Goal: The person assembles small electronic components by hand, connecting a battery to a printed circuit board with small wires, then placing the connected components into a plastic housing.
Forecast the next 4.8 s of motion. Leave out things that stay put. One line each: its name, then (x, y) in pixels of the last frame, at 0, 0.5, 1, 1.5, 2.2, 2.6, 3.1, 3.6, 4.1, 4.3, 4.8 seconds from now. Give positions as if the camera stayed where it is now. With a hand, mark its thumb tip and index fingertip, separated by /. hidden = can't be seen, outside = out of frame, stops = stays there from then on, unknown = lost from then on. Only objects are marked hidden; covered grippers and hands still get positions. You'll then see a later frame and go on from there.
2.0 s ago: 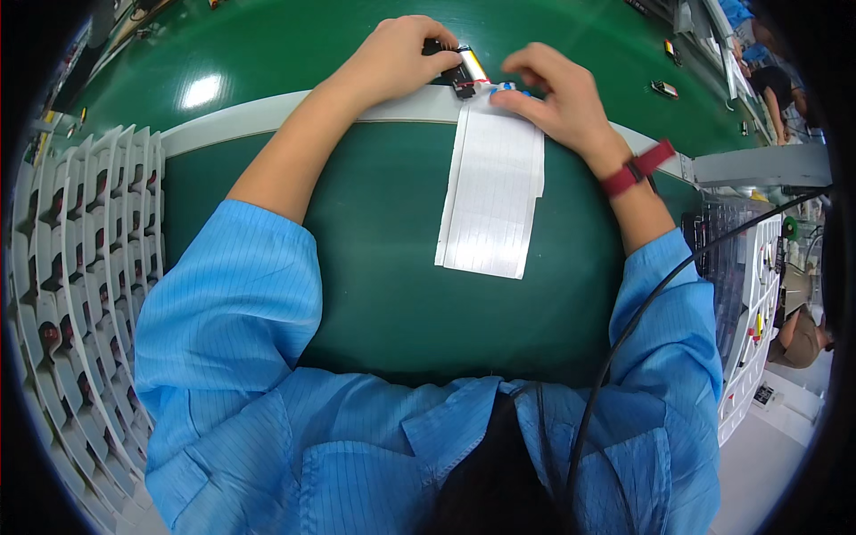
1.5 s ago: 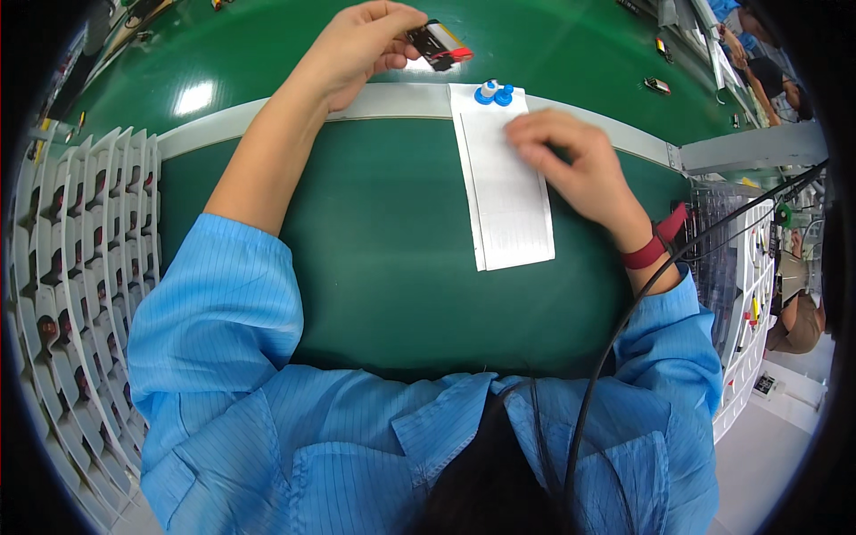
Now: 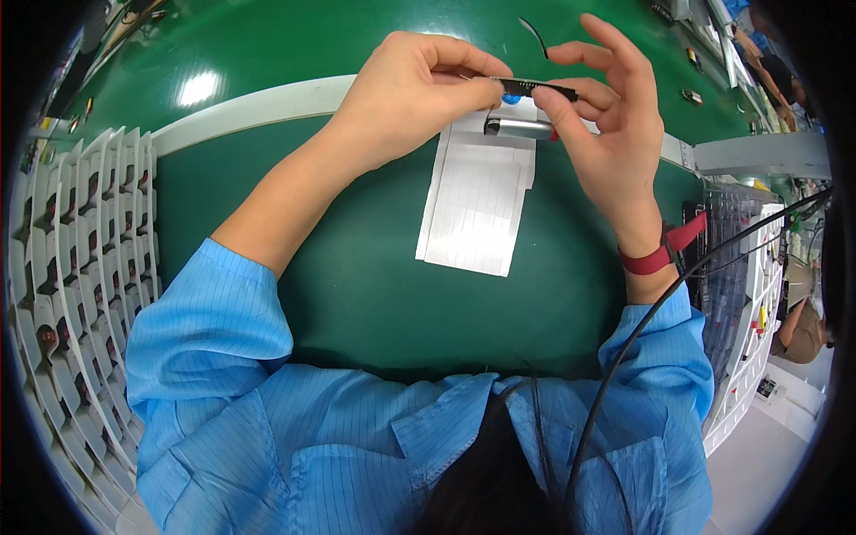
black circuit board with wired battery: (524, 104) (518, 93) (516, 98) (515, 100) (523, 129) (516, 151) (516, 139) (519, 129) (527, 128) (515, 109) (495, 72)
white-backed adhesive strip: (535, 36) (535, 84) (524, 82) (522, 85) (531, 111) (512, 133) (526, 116) (528, 103) (533, 104) (520, 96) (493, 58)
left hand: (483, 90)/(495, 79) (483, 68)/(496, 75) (485, 74)/(498, 80) (486, 74)/(497, 80) (514, 105)/(518, 103) (510, 127)/(522, 142) (527, 118)/(530, 127) (526, 108)/(535, 115) (528, 110)/(540, 123) (514, 92)/(531, 105) (480, 63)/(512, 64)
right hand: (541, 95)/(579, 23) (584, 78)/(581, 65) (570, 77)/(577, 70) (564, 80)/(571, 72) (557, 95)/(557, 75) (542, 110)/(553, 90) (548, 100)/(566, 75) (556, 87)/(580, 73) (554, 101)/(570, 98) (544, 119)/(569, 111) (577, 52)/(571, 39)

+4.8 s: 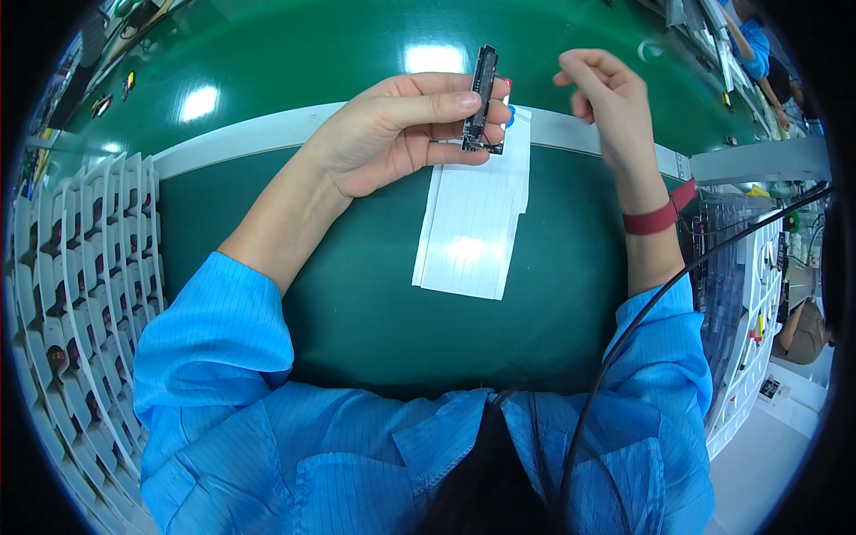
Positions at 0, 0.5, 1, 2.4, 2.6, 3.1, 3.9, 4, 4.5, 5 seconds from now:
black circuit board with wired battery: (484, 100) (502, 124) (504, 125) (567, 60) (571, 72) (588, 76) (619, 90) stops
black circuit board with wired battery: hidden hidden hidden outside outside outside (425, 47) (410, 55) (420, 56) (500, 111)
white-backed adhesive strip: hidden hidden hidden hidden hidden hidden hidden (514, 153) (503, 207) (530, 62)
left hand: (470, 90)/(503, 87) (489, 116)/(502, 115) (497, 128)/(505, 105) (495, 94)/(496, 52) (440, 7)/outside outside (414, 55)/(418, 38) (399, 58)/(405, 39) (413, 46)/(417, 34) (474, 80)/(491, 88)
right hand: (569, 69)/(564, 55) (517, 103)/(525, 105) (514, 110)/(520, 97) (577, 71)/(567, 67) (591, 59)/(588, 62) (596, 57)/(597, 54) (513, 163)/(518, 148) (508, 155)/(518, 138) (534, 219)/(525, 213) (537, 86)/(574, 38)

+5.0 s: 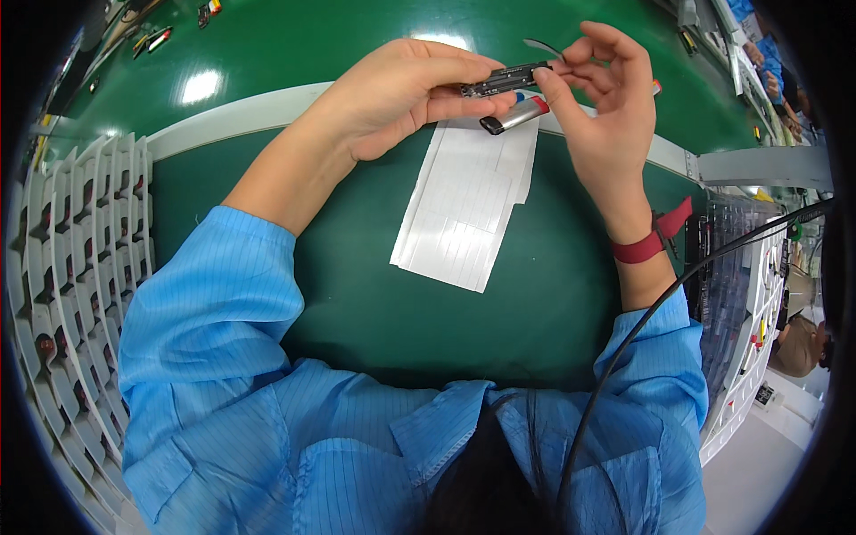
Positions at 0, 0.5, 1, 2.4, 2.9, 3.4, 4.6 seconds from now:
black circuit board with wired battery: (511, 94) (509, 93) (510, 93) (521, 123) (521, 115) (520, 80) (518, 85)
white-backed adhesive strip: (543, 47) (517, 79) (515, 80) (530, 94) (529, 87) (518, 61) hidden
left hand: (484, 62)/(501, 72) (481, 64)/(501, 74) (480, 67)/(500, 74) (513, 110)/(525, 101) (512, 103)/(525, 96) (496, 74)/(523, 67) (506, 95)/(516, 84)
right hand: (550, 71)/(589, 25) (560, 70)/(566, 54) (552, 71)/(560, 58) (549, 84)/(566, 64) (550, 80)/(572, 70) (594, 62)/(601, 47) (543, 78)/(534, 71)

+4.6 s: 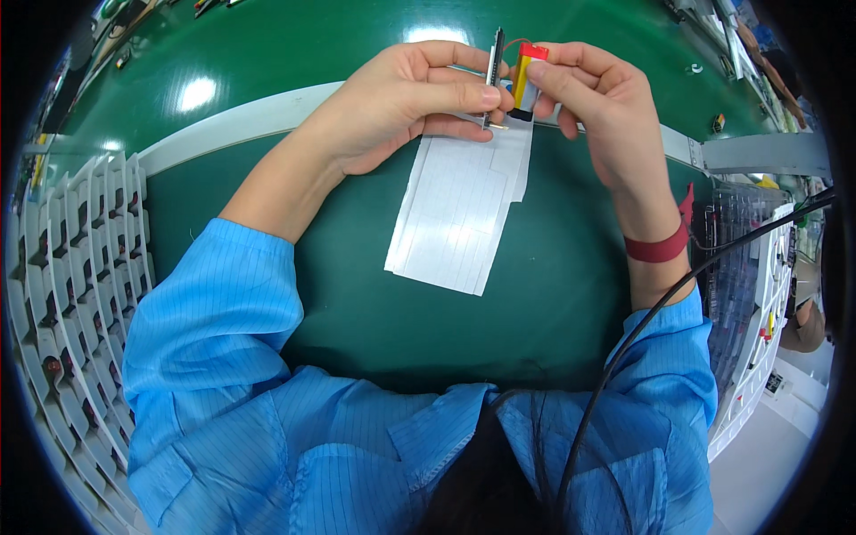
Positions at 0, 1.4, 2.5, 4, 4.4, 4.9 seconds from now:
black circuit board with wired battery: (510, 80) (521, 89) (513, 96) (666, 87) stops
black circuit board with wired battery: hidden hidden hidden (492, 70) (486, 71) (544, 199)
white sheet of adhesive strips: (459, 202) (459, 202) (459, 202) (459, 202) (459, 202) (506, 200)
left hand: (498, 92)/(509, 79) (509, 112)/(512, 79) (516, 132)/(522, 111) (450, 52)/(460, 44) (448, 59)/(456, 57) (513, 180)/(522, 179)
right hand: (537, 71)/(527, 64) (526, 84)/(531, 73) (545, 82)/(530, 62) (541, 73)/(528, 71) (507, 144)/(513, 115) (532, 124)/(532, 101)

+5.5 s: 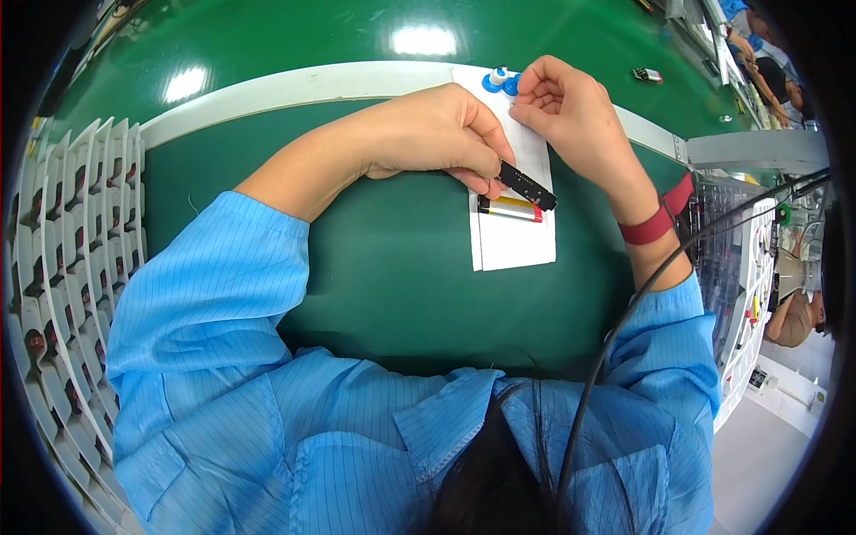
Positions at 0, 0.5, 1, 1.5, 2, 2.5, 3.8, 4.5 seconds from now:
black circuit board with wired battery: (519, 195) (517, 91) (512, 86) (511, 88) (514, 94) (520, 105) (530, 91) (519, 55)
white-backed adhesive strip: hidden (547, 77) (515, 82) (515, 83) (519, 87) (520, 97) (528, 82) (504, 44)
left hand: (498, 174)/(508, 176) (487, 76)/(500, 85) (490, 66)/(502, 79) (488, 70)/(500, 80) (497, 83)/(503, 83) (505, 89)/(511, 91) (520, 100)/(531, 97) (487, 55)/(519, 56)
right hand: (522, 118)/(527, 104) (587, 72)/(589, 64) (548, 75)/(559, 75) (547, 77)/(557, 77) (544, 80)/(558, 81) (554, 83)/(559, 73) (547, 83)/(566, 76) (584, 44)/(585, 30)

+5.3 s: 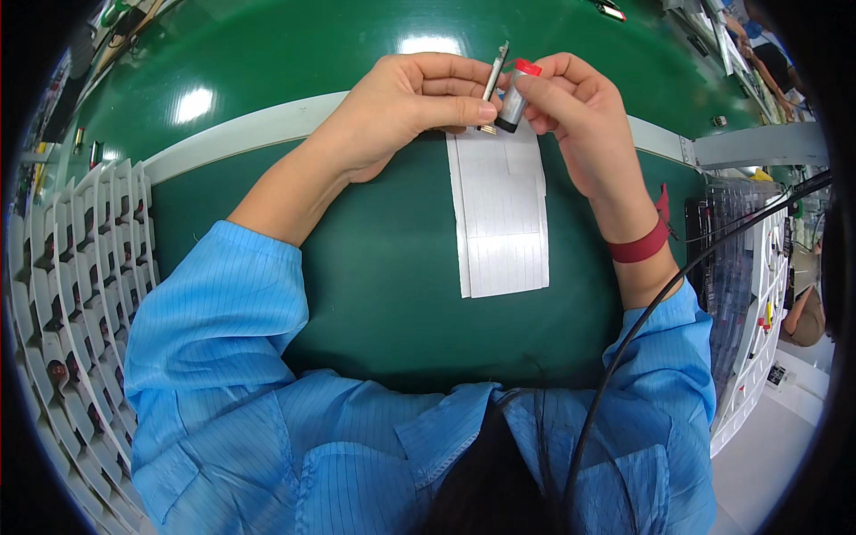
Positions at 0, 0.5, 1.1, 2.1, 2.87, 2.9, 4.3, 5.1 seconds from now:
black circuit board with wired battery: (504, 92) (511, 96) (504, 96) (528, 30) (563, 20) stops
black circuit board with wired battery: hidden hidden hidden (658, 23) (621, 28) (609, 29) (491, 75) (507, 102)
white sheet of adhesive strips: (499, 203) (499, 203) (499, 203) (499, 203) (499, 203) (499, 203) (514, 196) (500, 206)
white-backed adhesive strip: hidden hidden hidden hidden hidden hidden (555, 148) (508, 88)
left hand: (490, 111)/(500, 84) (500, 120)/(506, 95) (501, 129)/(507, 98) (500, 53)/(465, 2) (509, 63)/(523, 44) (516, 62)/(527, 40) (456, 54)/(469, 64) (477, 78)/(491, 83)
right hand: (528, 82)/(526, 78) (517, 84)/(527, 73) (506, 87)/(522, 77) (550, 32)/(541, 26) (630, 32)/(652, 28) (616, 36)/(636, 26) (569, 172)/(594, 130) (545, 81)/(551, 72)

